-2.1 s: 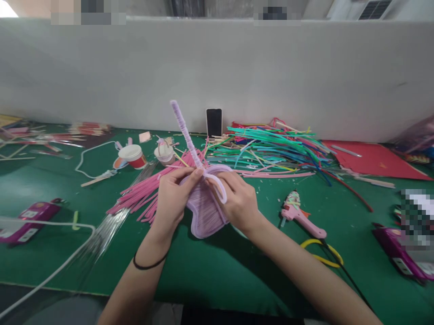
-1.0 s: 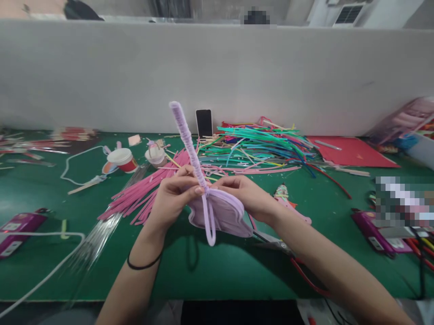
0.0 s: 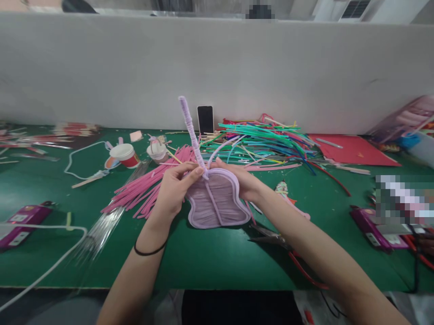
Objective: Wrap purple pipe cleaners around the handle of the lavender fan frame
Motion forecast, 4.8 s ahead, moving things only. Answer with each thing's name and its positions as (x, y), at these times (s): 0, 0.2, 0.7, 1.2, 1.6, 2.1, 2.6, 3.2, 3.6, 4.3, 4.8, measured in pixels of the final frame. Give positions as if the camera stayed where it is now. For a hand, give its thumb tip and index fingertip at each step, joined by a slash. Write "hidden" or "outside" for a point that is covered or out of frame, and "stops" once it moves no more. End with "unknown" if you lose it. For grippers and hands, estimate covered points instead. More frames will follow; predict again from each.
lavender fan frame with handle: (216, 197) (214, 202) (219, 209) (222, 207) (220, 207) (219, 201) (220, 201) (225, 194) (222, 195) stops
purple pipe cleaner: (218, 150) (230, 153) (232, 165) (250, 154) (240, 187) (239, 196) (237, 194) (216, 186) (218, 193) (222, 191) (223, 193)
left hand: (206, 169)/(205, 170) (206, 167)/(206, 170) (220, 185)/(217, 182) (221, 183)/(215, 183) (218, 181)/(214, 180) (219, 178)/(215, 175) (217, 181)/(216, 178) (220, 179)/(214, 176) (216, 175)/(212, 178) stops
right hand: (212, 160)/(208, 170) (208, 163)/(211, 168) (212, 170)/(214, 177) (221, 161)/(224, 169) (213, 173)/(208, 181) (222, 182)/(213, 177) (216, 182)/(210, 182) (220, 205)/(207, 196) (214, 205)/(217, 198) (225, 202)/(226, 207) (222, 204)/(224, 189)

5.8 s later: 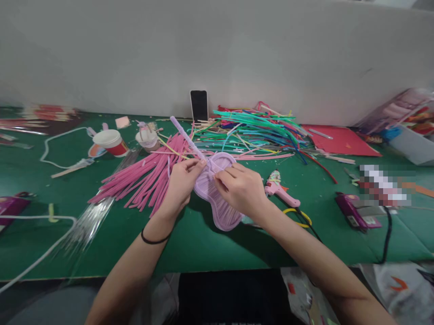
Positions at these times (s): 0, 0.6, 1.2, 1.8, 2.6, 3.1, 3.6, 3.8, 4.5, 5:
purple pipe cleaner: (214, 172) (210, 165) (210, 164) (209, 163) (208, 168) (209, 170) (209, 170) (209, 170) (203, 166) (230, 170)
right hand: (214, 176)/(220, 184) (211, 174)/(214, 181) (213, 176)/(215, 184) (213, 173)/(214, 180) (217, 181)/(207, 175) (217, 175)/(211, 175) (220, 174)/(214, 174) (218, 173)/(213, 174) (205, 188)/(198, 171) (232, 160)/(228, 159)

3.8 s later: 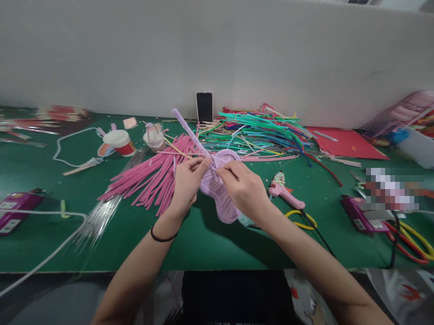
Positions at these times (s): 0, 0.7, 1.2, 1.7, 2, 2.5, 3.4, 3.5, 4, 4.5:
lavender fan frame with handle: (217, 182) (219, 183) (228, 187) (232, 193) (236, 178) (226, 182) (208, 193) (210, 191) (211, 193) (213, 195)
purple pipe cleaner: (215, 170) (210, 166) (235, 170) (242, 164) (259, 152) (254, 160) (246, 174) (246, 171) (255, 168) (257, 168)
left hand: (214, 159)/(212, 163) (214, 162)/(210, 161) (219, 163)/(220, 165) (220, 172)/(215, 171) (217, 168)/(212, 165) (230, 155)/(225, 156) (212, 182)/(206, 164) (209, 178)/(205, 163) (211, 178)/(208, 159) (217, 169)/(212, 168)
right hand: (223, 173)/(218, 174) (211, 187)/(205, 170) (237, 161)/(233, 159) (243, 165)/(240, 159) (262, 152)/(260, 149) (243, 165)/(243, 162) (220, 197)/(208, 185) (223, 190)/(213, 180) (220, 173)/(212, 172) (220, 171)/(216, 170)

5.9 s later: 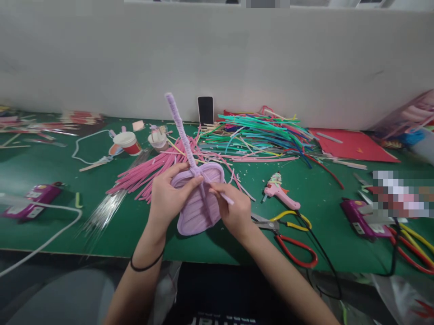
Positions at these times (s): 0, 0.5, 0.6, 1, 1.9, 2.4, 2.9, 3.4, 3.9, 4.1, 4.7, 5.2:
lavender fan frame with handle: (201, 195) (200, 198) (200, 196) (200, 191) (235, 184) (220, 175) (215, 168) (225, 166) (225, 164) (226, 164) (224, 163) (222, 161)
purple pipe cleaner: (220, 192) (217, 200) (216, 199) (215, 188) (207, 184) (208, 210) (213, 216) (212, 177) (214, 178) (215, 178) (213, 182) (209, 185)
left hand: (202, 177)/(194, 167) (202, 175)/(195, 167) (198, 171)/(192, 165) (193, 167)/(192, 164) (201, 173)/(206, 177) (203, 184)/(199, 192) (185, 173)/(200, 167) (196, 181)/(205, 175) (196, 179)/(207, 177) (197, 179)/(207, 177) (196, 179)/(204, 181) (192, 178)/(205, 178)
right hand: (213, 191)/(207, 187) (213, 202)/(206, 196) (214, 203)/(206, 198) (218, 195)/(211, 190) (208, 197)/(198, 183) (215, 214)/(198, 209) (209, 217)/(209, 207) (211, 182)/(211, 164) (216, 184)/(216, 183) (217, 186)/(215, 184) (217, 192)/(215, 193) (212, 194)/(209, 202)

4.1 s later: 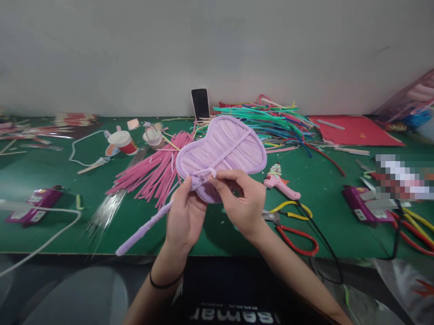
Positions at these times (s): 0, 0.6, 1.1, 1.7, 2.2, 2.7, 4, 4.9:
lavender fan frame with handle: (220, 158) (219, 156) (216, 154) (233, 144) (275, 164) (259, 159) (241, 157) (269, 185)
purple pipe cleaner: (209, 172) (207, 177) (203, 180) (197, 180) (208, 179) (217, 178) (208, 179) hidden
left hand: (192, 174)/(201, 173) (191, 174)/(199, 176) (187, 174)/(199, 173) (187, 166)/(204, 156) (204, 170)/(222, 165) (207, 167)/(221, 156) (211, 170)/(209, 178) (223, 174)/(225, 181)
right hand: (212, 181)/(209, 179) (212, 187)/(210, 188) (207, 189)/(205, 197) (217, 186)/(212, 179) unknown

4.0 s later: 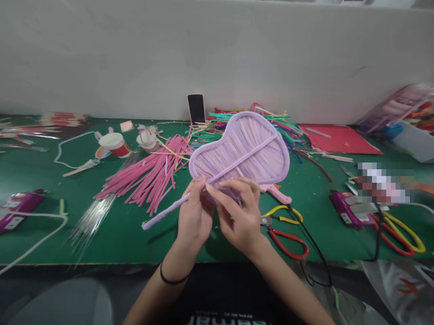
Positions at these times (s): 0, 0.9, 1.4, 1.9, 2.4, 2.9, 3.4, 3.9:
lavender fan frame with handle: (236, 162) (262, 190) (273, 215) (274, 227) (231, 236) (213, 224) (220, 202) (221, 200)
purple pipe cleaner: (203, 183) hidden hidden hidden (227, 194) (229, 185) (214, 178) (208, 184)
left hand: (206, 175)/(204, 183) (218, 179)/(220, 186) (224, 185)/(215, 196) (229, 199)/(225, 198) (231, 201)/(230, 195) (224, 198)/(221, 189) (211, 178)/(210, 177) (212, 180)/(208, 186)

